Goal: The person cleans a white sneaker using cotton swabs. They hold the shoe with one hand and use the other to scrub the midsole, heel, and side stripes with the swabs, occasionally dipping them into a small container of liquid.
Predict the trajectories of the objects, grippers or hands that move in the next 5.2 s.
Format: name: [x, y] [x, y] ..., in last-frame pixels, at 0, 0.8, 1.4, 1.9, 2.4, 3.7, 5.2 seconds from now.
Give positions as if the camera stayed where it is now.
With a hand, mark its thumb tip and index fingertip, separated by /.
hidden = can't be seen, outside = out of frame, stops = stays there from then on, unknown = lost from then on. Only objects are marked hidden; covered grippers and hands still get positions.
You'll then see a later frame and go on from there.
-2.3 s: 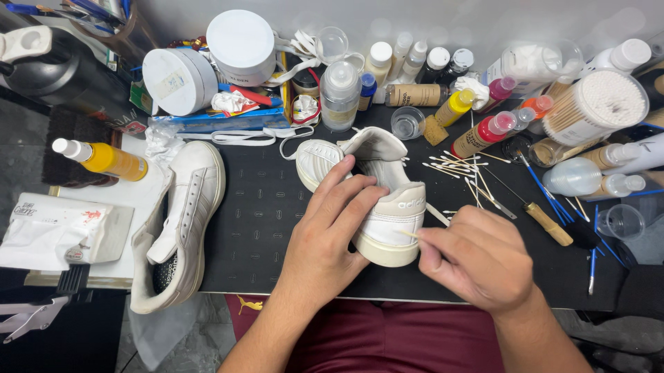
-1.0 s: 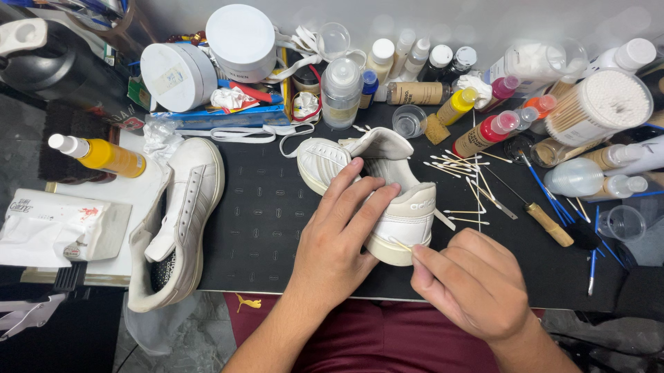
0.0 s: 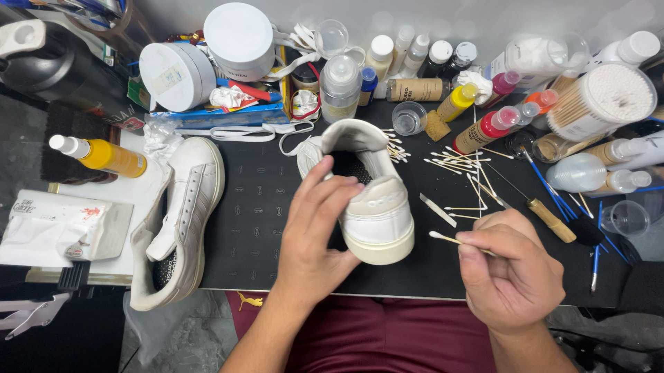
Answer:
white sneaker with beige stripes: [363, 190] [316, 220] [306, 222] [315, 214] [319, 212] [316, 211] [337, 197]
wooden cotton swab: [454, 240] [424, 166] hidden hidden hidden hidden hidden
wooden cotton swab: hidden hidden hidden hidden [435, 183] [414, 121] [368, 232]
left hand: [376, 233]/[358, 188] [322, 272]/[261, 212] [311, 268]/[250, 217] [325, 266]/[267, 216] [333, 265]/[273, 207] [334, 267]/[284, 210] [356, 251]/[321, 187]
right hand: [459, 237]/[471, 229] [424, 170]/[429, 166] [422, 156]/[429, 133] [451, 179]/[456, 168] [441, 196]/[446, 187] [418, 121]/[426, 122] [377, 234]/[378, 222]

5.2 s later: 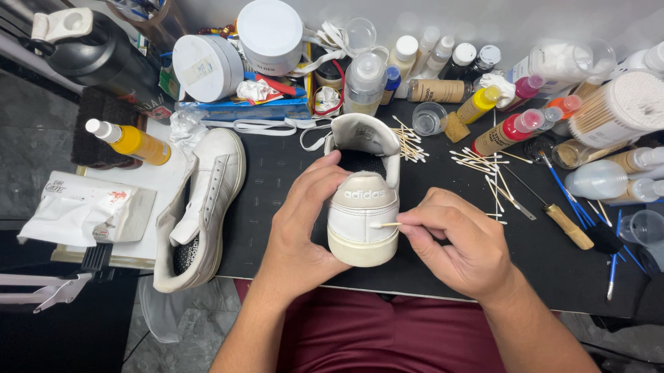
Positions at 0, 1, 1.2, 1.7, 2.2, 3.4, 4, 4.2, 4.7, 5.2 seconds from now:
white sneaker with beige stripes: [363, 189] [347, 195] [349, 195] [377, 189] [377, 189] [346, 207] [346, 199] [349, 198] [347, 198] [349, 210]
wooden cotton swab: [392, 225] [438, 125] [433, 122] [443, 215] [417, 227] [440, 122] [391, 212] [365, 244] [363, 233] [367, 245]
left hand: [378, 243]/[348, 177] [364, 251]/[325, 180] [365, 252]/[331, 180] [391, 251]/[380, 177] [395, 246]/[382, 171] [361, 272]/[291, 196] [362, 261]/[304, 179] [368, 260]/[317, 177] [367, 259]/[318, 177] [365, 268]/[332, 190]
right hand: [400, 228]/[403, 216] [436, 124]/[441, 124] [428, 123]/[433, 121] [457, 206]/[465, 197] [425, 229]/[436, 217] [435, 120]/[439, 119] [406, 208]/[406, 193] [376, 245]/[376, 227] [372, 233]/[372, 221] [375, 242]/[375, 233]

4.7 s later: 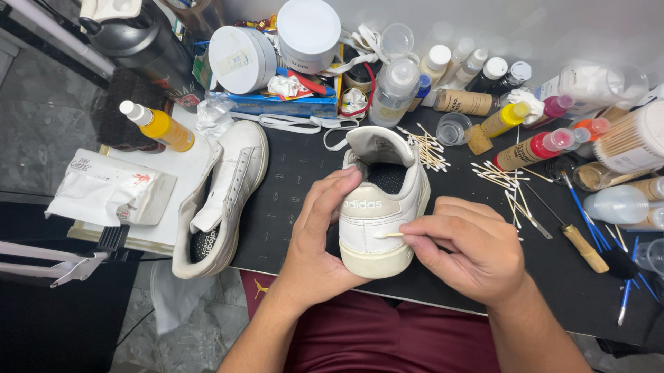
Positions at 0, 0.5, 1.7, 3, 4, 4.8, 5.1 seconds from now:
white sneaker with beige stripes: [381, 200] [383, 212] [372, 206] [363, 204] [357, 207] [351, 211] [341, 220]
wooden cotton swab: [396, 235] [397, 248] [483, 166] [377, 235] [369, 230] [438, 215] [458, 204]
left hand: [395, 262]/[356, 176] [392, 271]/[370, 190] [372, 265]/[335, 180] [364, 266]/[325, 182] [361, 267]/[318, 185] [347, 275]/[293, 194] [316, 288]/[250, 203]
right hand: [404, 236]/[408, 224] [405, 245]/[407, 236] [488, 164]/[481, 166] [388, 231]/[385, 224] [375, 234]/[376, 226] [448, 219]/[444, 216] [469, 204]/[456, 207]

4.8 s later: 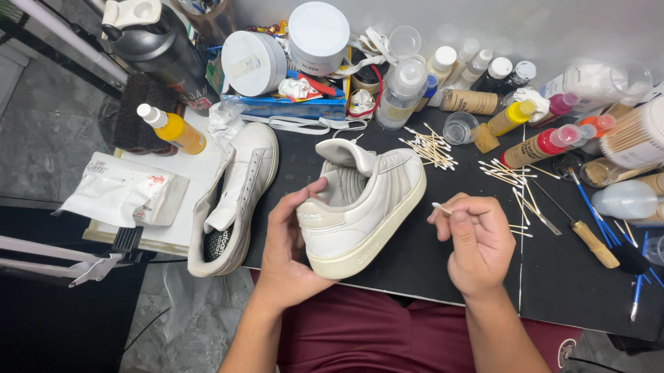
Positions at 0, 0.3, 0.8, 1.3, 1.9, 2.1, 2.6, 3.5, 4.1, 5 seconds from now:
white sneaker with beige stripes: [361, 207] [351, 217] [357, 211] [408, 213] [419, 217] [420, 220] [402, 228] [388, 234] stops
wooden cotton swab: [446, 210] [465, 200] [468, 203] [510, 240] [463, 134] [464, 135] [442, 185] [403, 210] [401, 210] [410, 202]
left hand: [357, 271]/[304, 191] [327, 283]/[263, 200] [313, 270]/[273, 186] [356, 248]/[360, 162] [373, 255]/[366, 173] [373, 260]/[367, 172] [350, 240]/[376, 162] [347, 187]/[386, 166] stops
right hand: [456, 214]/[451, 211] [476, 199]/[463, 203] [475, 201]/[462, 209] [523, 240]/[513, 240] [458, 134]/[466, 135] [457, 137]/[466, 137] [449, 193]/[446, 194] [402, 218]/[405, 208] [403, 217]/[402, 205] [408, 205]/[408, 196]

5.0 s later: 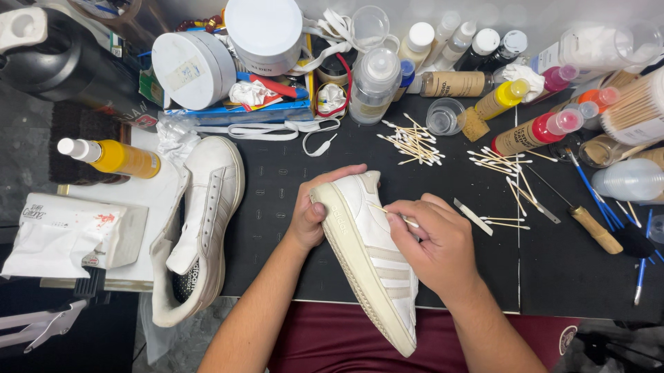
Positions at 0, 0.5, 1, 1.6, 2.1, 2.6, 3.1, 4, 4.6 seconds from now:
white sneaker with beige stripes: [370, 254] [369, 252] [372, 250] [371, 248] [372, 250] [375, 250] [373, 248] [360, 230] [351, 226]
wooden cotton swab: [393, 214] [406, 232] [461, 128] [405, 201] [383, 212] [385, 222] [381, 206] [455, 120] [417, 221]
left hand: [318, 209]/[363, 169] [318, 208]/[363, 168] [319, 205]/[359, 167] [317, 198]/[358, 168] [318, 197]/[360, 169] [321, 198]/[361, 169] [321, 196]/[361, 168] [364, 284]/[327, 201] [366, 258]/[348, 193]
right hand: [392, 218]/[390, 208] [397, 228]/[397, 220] [456, 123]/[460, 121] [413, 203]/[406, 198] [390, 210]/[383, 205] [393, 217]/[385, 209] [396, 205]/[388, 198] [450, 118]/[455, 118] [421, 225]/[415, 215]

